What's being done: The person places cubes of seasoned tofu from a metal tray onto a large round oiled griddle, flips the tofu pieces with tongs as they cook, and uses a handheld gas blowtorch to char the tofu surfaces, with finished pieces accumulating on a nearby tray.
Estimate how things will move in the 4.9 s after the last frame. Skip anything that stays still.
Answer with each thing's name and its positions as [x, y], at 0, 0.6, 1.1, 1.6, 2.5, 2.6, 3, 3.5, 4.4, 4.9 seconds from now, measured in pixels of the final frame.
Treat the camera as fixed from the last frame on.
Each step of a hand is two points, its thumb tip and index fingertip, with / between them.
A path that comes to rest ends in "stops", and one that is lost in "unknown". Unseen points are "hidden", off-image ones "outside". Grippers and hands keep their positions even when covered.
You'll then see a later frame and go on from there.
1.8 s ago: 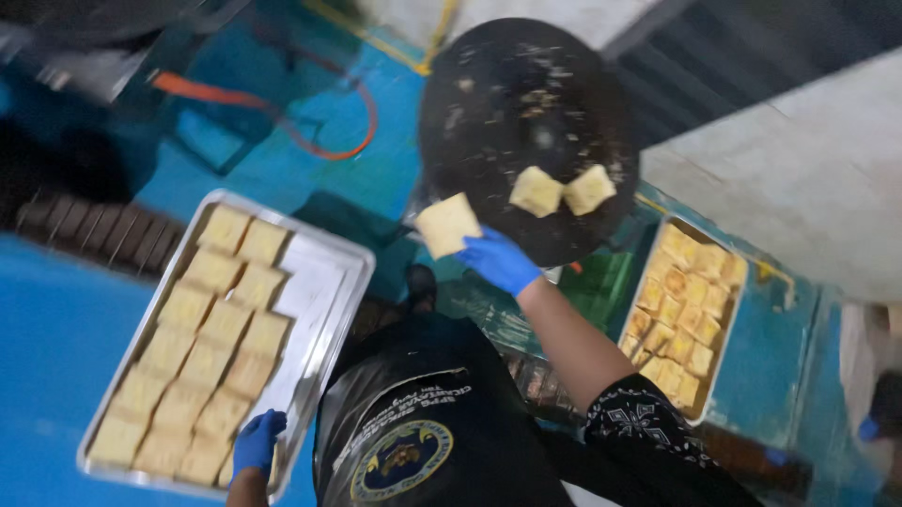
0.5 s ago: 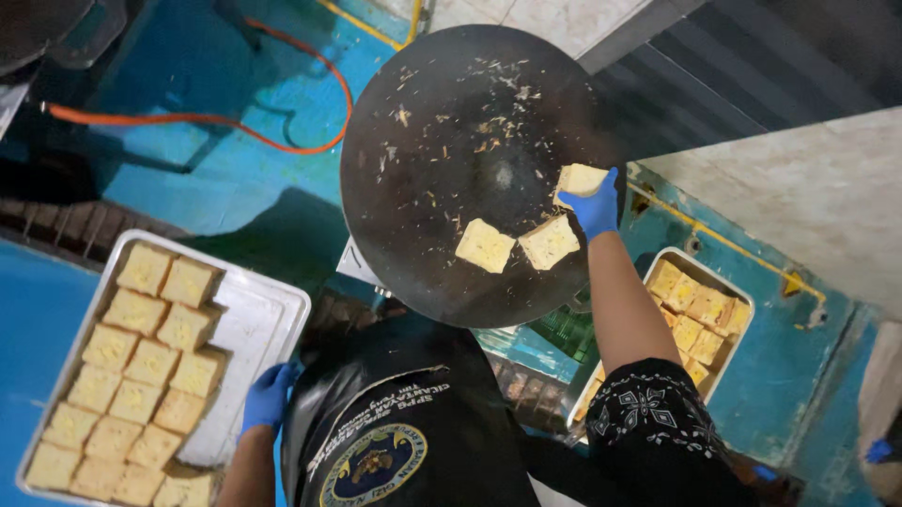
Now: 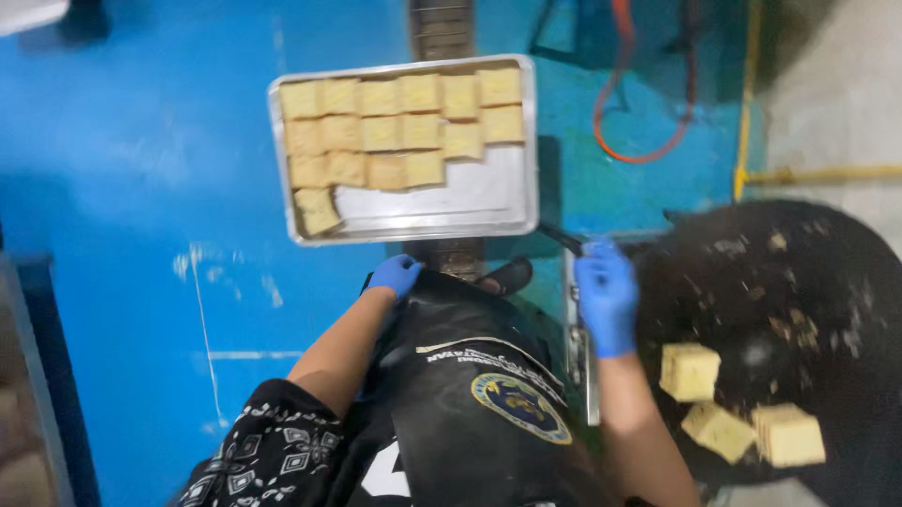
pale seasoned tofu cube: [317, 211] [317, 211] [317, 211] [319, 211] [363, 203] [397, 208] [575, 267] [851, 410] [813, 366] [844, 394]
left hand: [426, 260]/[419, 262] [333, 220]/[341, 215] [325, 224]/[326, 215] [329, 222]/[329, 216] [355, 230]/[355, 217] [385, 230]/[385, 214] [536, 275]/[548, 247] [527, 252]/[527, 228] [470, 254]/[462, 229] [452, 259]/[442, 237]
right hand: [583, 262]/[588, 251] [324, 216]/[332, 189] [304, 217]/[319, 191] [287, 186]/[312, 187] [358, 204]/[366, 179] [408, 188]/[401, 183] [593, 280]/[593, 259] [875, 417]/[864, 401] [770, 373]/[814, 343] [809, 328]/[883, 314]

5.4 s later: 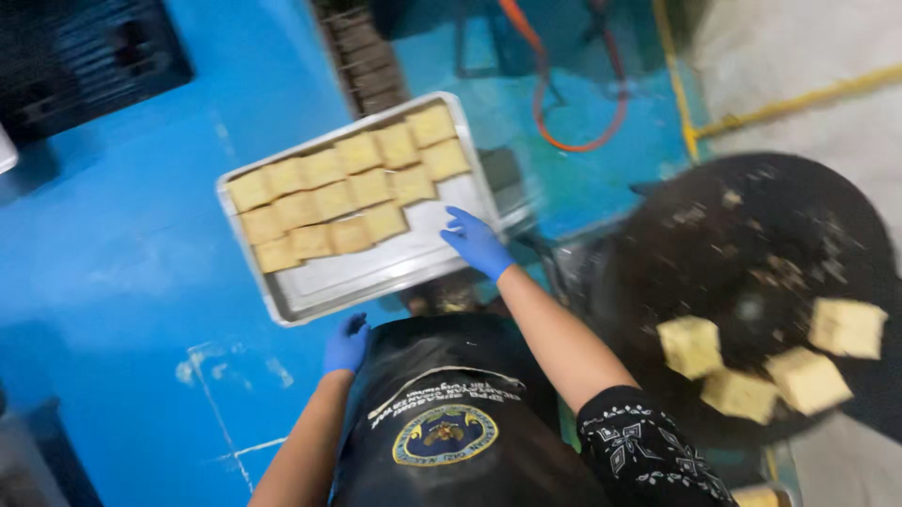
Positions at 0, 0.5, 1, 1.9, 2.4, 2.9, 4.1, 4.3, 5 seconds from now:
pale seasoned tofu cube: [383, 221] [383, 221] [380, 220] [519, 228] [806, 244] [825, 256] stops
left hand: [371, 318]/[366, 304] [275, 376]/[274, 374] [294, 337]/[294, 331] [379, 261]/[376, 259] [427, 267]/[426, 260] [425, 280]/[422, 273] [474, 59]/[463, 31] [434, 236]/[428, 226] [275, 333]/[281, 329]
right hand: [430, 228]/[436, 198] [371, 210]/[376, 205] [372, 217]/[379, 208] [538, 250]/[536, 229] [814, 247]/[822, 245] [841, 249]/[854, 249] [477, 210]/[485, 180] [441, 226]/[444, 204] [467, 139]/[448, 140]

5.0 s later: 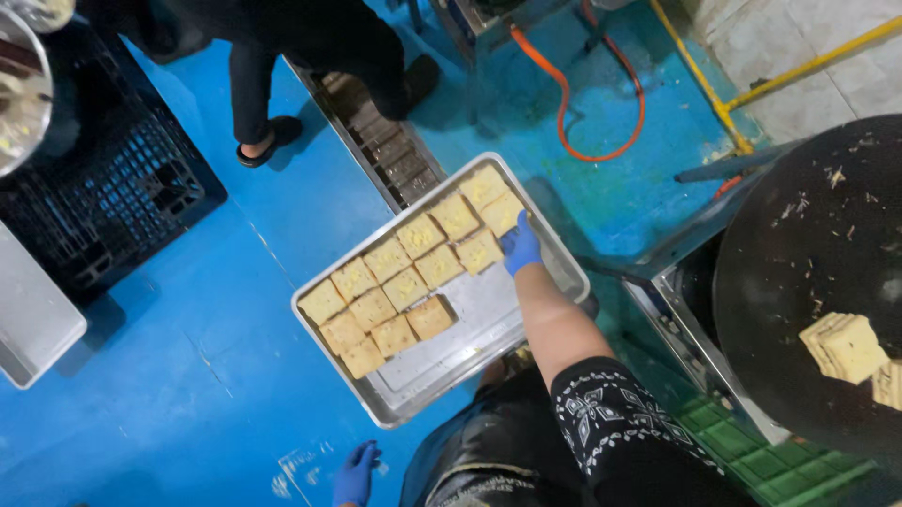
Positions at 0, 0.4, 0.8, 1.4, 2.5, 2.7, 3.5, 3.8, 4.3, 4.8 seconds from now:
pale seasoned tofu cube: [502, 214] [506, 216] [525, 246] [874, 178] outside stops
left hand: [376, 434]/[379, 427] [393, 407]/[395, 402] [410, 384]/[409, 380] [488, 322]/[486, 319] [481, 379]/[478, 374] [453, 404]/[450, 386] [403, 387]/[407, 380] [397, 432]/[402, 426] [397, 439]/[402, 429] [398, 426]/[400, 416]
right hand: [521, 192]/[498, 196] [511, 200]/[506, 206] [538, 238]/[523, 239] [901, 176]/[865, 171] [516, 279]/[515, 261] [489, 237]/[490, 218] [401, 83]/[412, 6] [497, 234]/[505, 227] [481, 238]/[499, 224] [497, 238]/[495, 230]

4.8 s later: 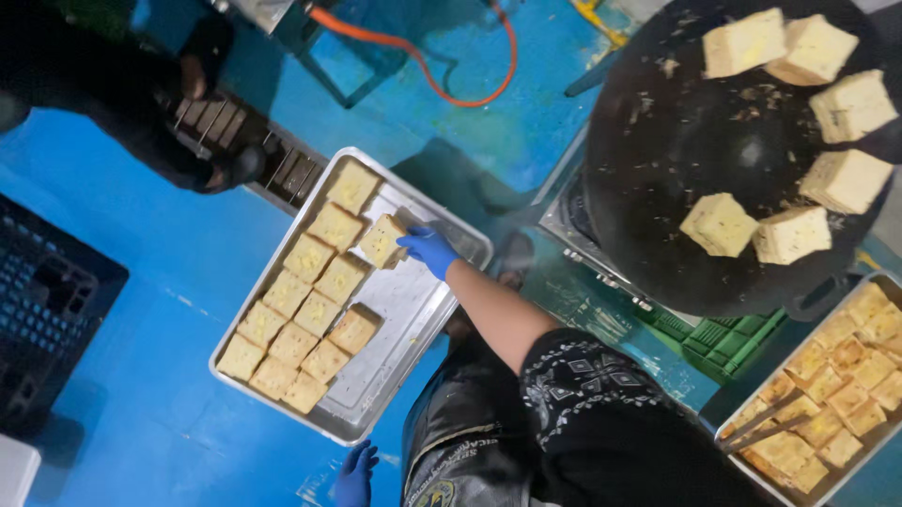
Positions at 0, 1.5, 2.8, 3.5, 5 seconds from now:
pale seasoned tofu cube: [383, 241] [679, 80] stops
plastic piping bag of yellow margarine: hidden [446, 241] [660, 191] [669, 165] [670, 161]
left hand: [369, 436]/[371, 424] [428, 233]/[400, 223] [613, 246]/[608, 206] [423, 279]/[406, 266] [443, 287]/[432, 277]
right hand: [386, 231]/[387, 221] [510, 236]/[491, 184] [691, 154]/[665, 148] [721, 132]/[704, 142] [705, 150]/[698, 141]

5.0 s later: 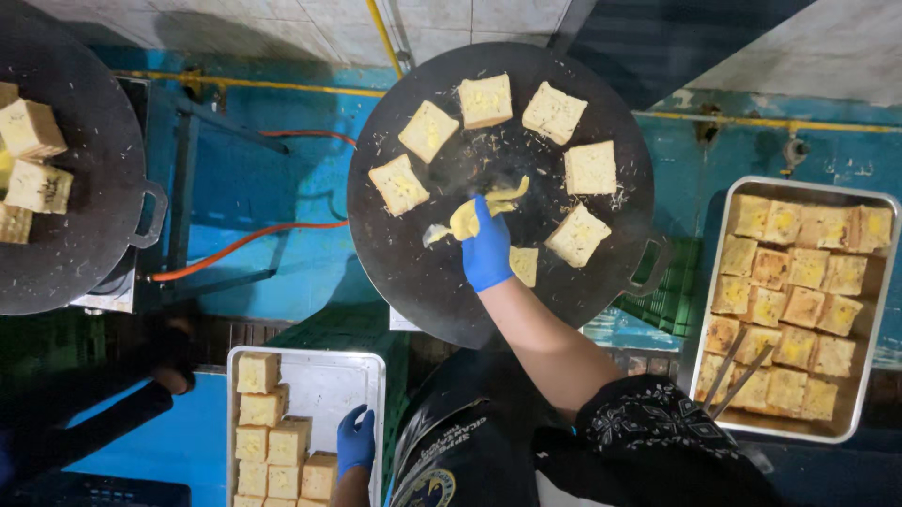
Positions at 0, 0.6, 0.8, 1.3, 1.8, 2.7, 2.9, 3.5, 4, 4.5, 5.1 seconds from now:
pale seasoned tofu cube: [399, 184] [399, 184] [399, 184] [399, 184] [399, 184] [399, 184] [399, 184] [399, 184] [399, 184] [399, 184] [418, 196]
light brown tofu cube: [320, 477] [320, 477] [320, 477] [320, 477] [319, 475] [345, 379] [403, 280] [417, 242] [436, 249] stops
plastic piping bag of yellow margarine: [467, 220] [386, 338] [375, 386] [333, 403] stops
left hand: [371, 404]/[365, 397] [408, 425]/[402, 420] [414, 458]/[409, 456] outside outside outside/[367, 506] [353, 471]/[353, 463] [358, 420]/[357, 409] [398, 364]/[395, 352] [395, 212]/[378, 193] [444, 159]/[431, 152]
right hand: [480, 202]/[477, 193] [372, 342]/[369, 324] [348, 398]/[348, 385] [318, 413]/[326, 388] [318, 475]/[323, 449] [359, 372]/[356, 360] [418, 284]/[416, 272] [398, 273]/[458, 227] [427, 276]/[459, 222] [502, 359]/[507, 318] [615, 481]/[633, 486]

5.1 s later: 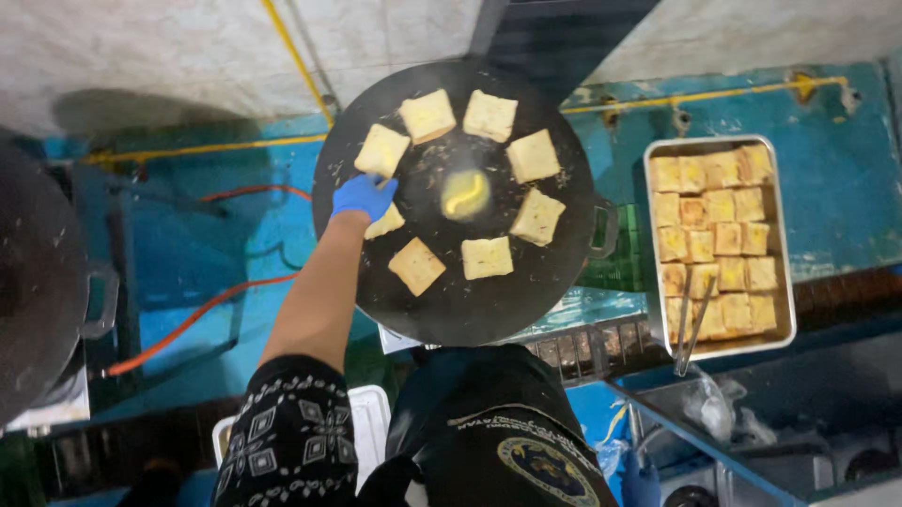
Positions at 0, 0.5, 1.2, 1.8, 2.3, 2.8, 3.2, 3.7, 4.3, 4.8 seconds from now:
metal tongs: [691, 321] [691, 321] [691, 321] [691, 321] [691, 321] [691, 321] [691, 321] [696, 319] [704, 317] [551, 312]
left hand: [397, 179]/[381, 177] [477, 369]/[483, 367] [459, 317]/[472, 307] [447, 318]/[449, 304] [452, 317]/[448, 313] [620, 370]/[606, 354] outside outside [573, 467]/[562, 446] [469, 328]/[458, 309]
right hand: [627, 439]/[643, 440] [618, 457]/[626, 470] [690, 477]/[692, 478] [712, 493]/[712, 490] [684, 466]/[685, 460] [686, 433]/[691, 427] [669, 350]/[700, 339] [650, 334]/[698, 319] [673, 332]/[690, 329] [570, 339]/[564, 349]

